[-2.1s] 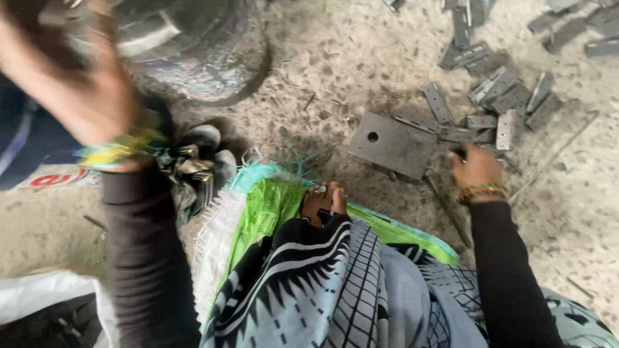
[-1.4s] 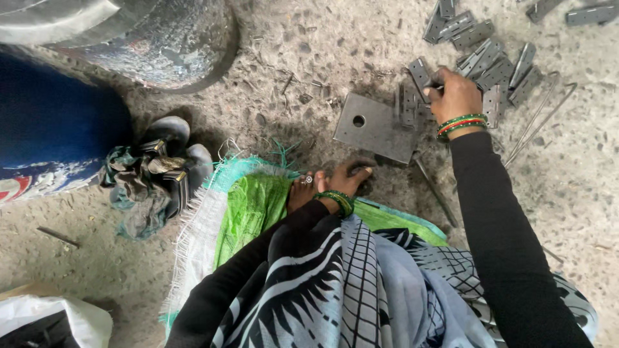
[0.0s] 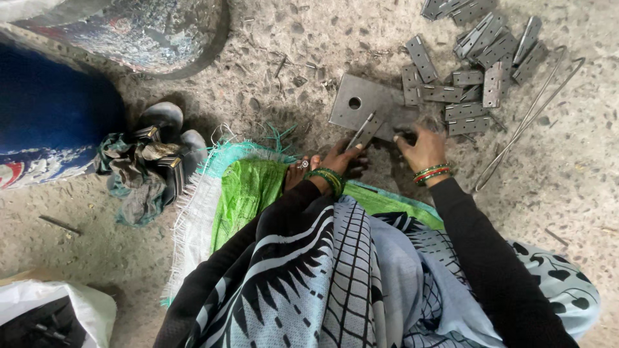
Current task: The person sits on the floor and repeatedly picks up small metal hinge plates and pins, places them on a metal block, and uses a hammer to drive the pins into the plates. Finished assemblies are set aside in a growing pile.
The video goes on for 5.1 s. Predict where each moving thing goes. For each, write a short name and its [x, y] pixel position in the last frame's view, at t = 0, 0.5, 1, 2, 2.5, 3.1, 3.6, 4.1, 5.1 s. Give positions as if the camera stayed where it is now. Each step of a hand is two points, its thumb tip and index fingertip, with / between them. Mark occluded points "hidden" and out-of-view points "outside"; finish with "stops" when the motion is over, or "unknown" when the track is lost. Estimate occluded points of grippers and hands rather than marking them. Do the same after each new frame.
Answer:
steel hinge: [399, 124] [376, 131] [371, 150] hidden hidden hidden hidden hidden hidden
steel hinge: [411, 85] [411, 85] [411, 85] [422, 81] [471, 103] [372, 148] [382, 142] [399, 126] [489, 72]
left hand: [359, 146]/[358, 139] [346, 140]/[358, 141] [357, 147]/[355, 142] [352, 142]/[350, 144] [355, 142]/[348, 148] [359, 144]/[352, 149] [355, 144]/[346, 146] [334, 133]/[343, 134] [345, 135]/[350, 138]
right hand: [396, 135]/[405, 121] [385, 151]/[392, 124] [374, 163]/[376, 156] [431, 79]/[433, 86] [438, 108]/[438, 80] [372, 160]/[375, 146] [372, 160]/[371, 158] [372, 146]/[375, 142] [463, 114]/[462, 106]

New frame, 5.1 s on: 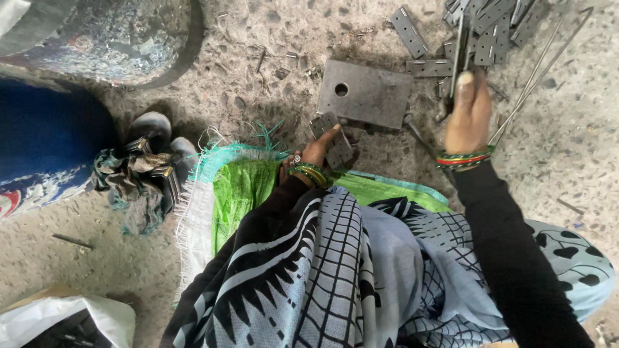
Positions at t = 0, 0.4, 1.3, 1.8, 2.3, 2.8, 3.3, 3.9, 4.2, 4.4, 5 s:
steel hinge: [462, 53] [364, 116] [347, 126] hidden hidden hidden hidden hidden hidden hidden hidden
steel hinge: [429, 69] [429, 69] [429, 69] [428, 78] [480, 59] [389, 104] [338, 133] hidden hidden hidden hidden
steel hinge: [409, 33] [409, 33] [409, 33] [409, 33] [409, 33] [409, 33] [409, 33] [416, 79] [432, 58] [396, 94] [349, 136]
left hand: [335, 129]/[342, 131] [343, 132]/[340, 132] [330, 125]/[334, 128] [336, 134]/[333, 134] [330, 122]/[344, 130] [339, 131]/[319, 141] [344, 134]/[335, 139] [344, 141]/[344, 139] [342, 141]/[342, 138] [343, 141]/[343, 138] [341, 137]/[337, 135]
right hand: [455, 96]/[455, 87] [380, 131]/[385, 130] [362, 142]/[364, 134] [441, 87]/[445, 66] [466, 104]/[457, 76] [402, 107]/[409, 103] [359, 133]/[362, 122] [423, 80]/[433, 77] [441, 94]/[429, 92] [412, 100]/[403, 113] [363, 140]/[368, 139]

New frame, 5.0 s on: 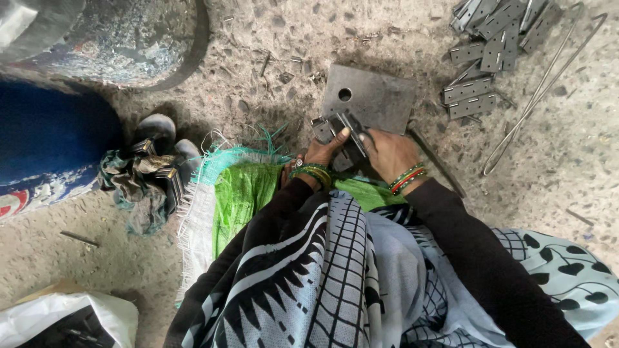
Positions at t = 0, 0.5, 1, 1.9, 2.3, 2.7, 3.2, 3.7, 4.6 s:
steel hinge: [467, 91] [467, 91] [467, 91] [483, 33] [450, 49] [367, 104] [358, 125] hidden hidden
steel hinge: [472, 106] [472, 106] [472, 106] [472, 106] [472, 106] [472, 106] [472, 106] [472, 106] [446, 67]
left hand: [345, 133]/[342, 132] [339, 139]/[338, 131] [335, 130]/[332, 124] [344, 133]/[342, 130] [344, 134]/[341, 130] [342, 128]/[337, 127] [340, 134]/[335, 124] [335, 131]/[335, 125] [341, 131]/[340, 130]
right hand: [369, 137]/[373, 136] [371, 136]/[373, 135] [373, 138]/[371, 128] [475, 66]/[477, 53] [451, 87]/[435, 90] [385, 120]/[391, 122] [369, 135]/[373, 129] [343, 178]/[344, 142] [443, 82]/[430, 83]

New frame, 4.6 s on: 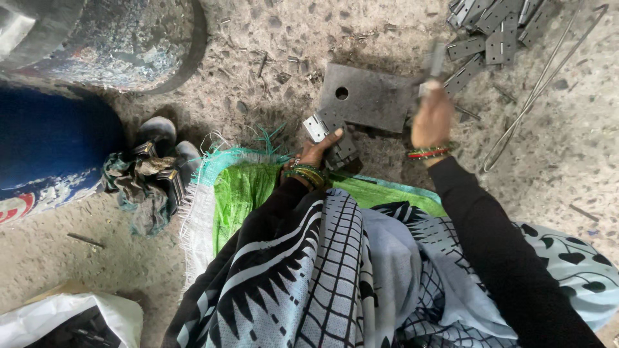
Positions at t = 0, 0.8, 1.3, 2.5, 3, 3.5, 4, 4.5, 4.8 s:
bunch of steel hinges: [330, 138] [325, 134] [326, 138] [329, 138] [329, 137] [332, 139] [331, 131] [370, 108] [370, 106]
steel hinge: [435, 68] [343, 128] [352, 131] hidden hidden hidden hidden hidden hidden
steel hinge: [464, 74] [464, 74] [464, 74] [471, 84] [457, 61] [392, 98] hidden hidden hidden
left hand: [338, 135]/[338, 134] [335, 132]/[334, 130] [333, 134]/[319, 136] [332, 136]/[335, 133] [335, 139]/[333, 132] [335, 136]/[334, 127] [342, 136]/[340, 129] [383, 131]/[372, 80] [376, 126]/[371, 86]
right hand: [436, 82]/[424, 84] [356, 143]/[360, 135] [368, 129]/[372, 123] [464, 98]/[467, 78] [442, 81]/[440, 60] [402, 98]/[409, 108] [346, 164]/[347, 137] [392, 130]/[398, 98] [405, 136]/[413, 104]

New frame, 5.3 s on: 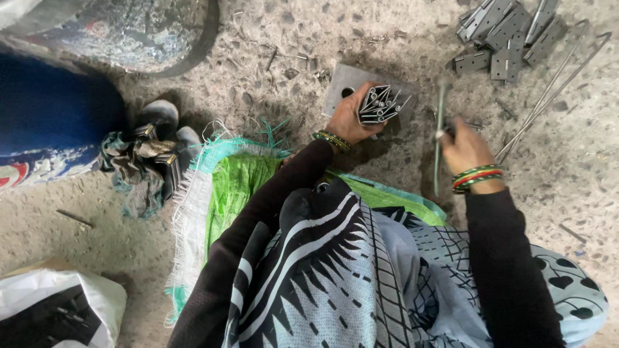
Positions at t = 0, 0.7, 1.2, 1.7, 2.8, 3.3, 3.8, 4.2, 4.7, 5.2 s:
long steel bolt used as a hammer: [440, 135] [510, 117] [493, 174] [427, 153] [373, 115] [425, 117] [417, 161] [462, 122] stops
bunch of steel hinges: [381, 104] [378, 103] [378, 107] [377, 108] [364, 111] [303, 99] hidden hidden hidden hidden
steel hinge: hidden hidden hidden hidden hidden hidden hidden hidden [508, 45] [485, 111]
left hand: [385, 125]/[385, 91] [381, 127]/[380, 91] [380, 129]/[378, 92] [380, 130]/[380, 93] [373, 125]/[372, 97] [299, 105]/[304, 100] outside [346, 113]/[349, 85] [372, 166]/[367, 159] [368, 157]/[374, 154]
right hand: [439, 131]/[448, 125] [448, 142]/[439, 138] [471, 175]/[454, 156] [420, 148]/[418, 143] [410, 123]/[412, 146] [441, 121]/[458, 129] [429, 127]/[450, 127] [445, 126]/[453, 119] [482, 50]/[517, 40] [486, 111]/[488, 107]

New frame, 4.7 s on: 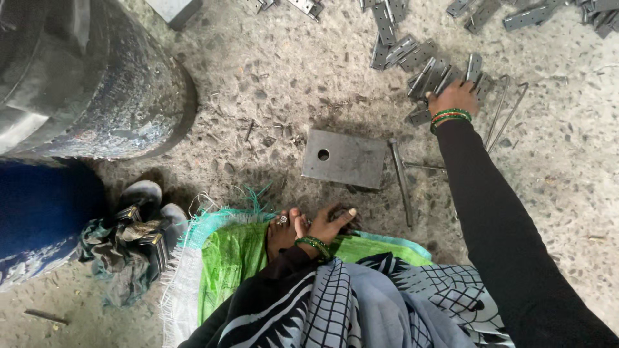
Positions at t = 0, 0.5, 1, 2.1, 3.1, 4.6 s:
steel hinge: [451, 89] [443, 147] [374, 153] [329, 190] [328, 193] [313, 189]
steel hinge: hidden [433, 172] [433, 172] [433, 172] [376, 138] [323, 176]
left hand: [350, 211]/[345, 202] [344, 203]/[350, 198] [333, 196]/[338, 191] [316, 188]/[319, 188] [324, 193]/[327, 188] [308, 179]/[311, 182]
right hand: [430, 95]/[457, 84] [444, 147]/[445, 143] [373, 155]/[370, 157] [374, 172]/[387, 176] [383, 142]/[379, 141] [339, 195]/[340, 182]

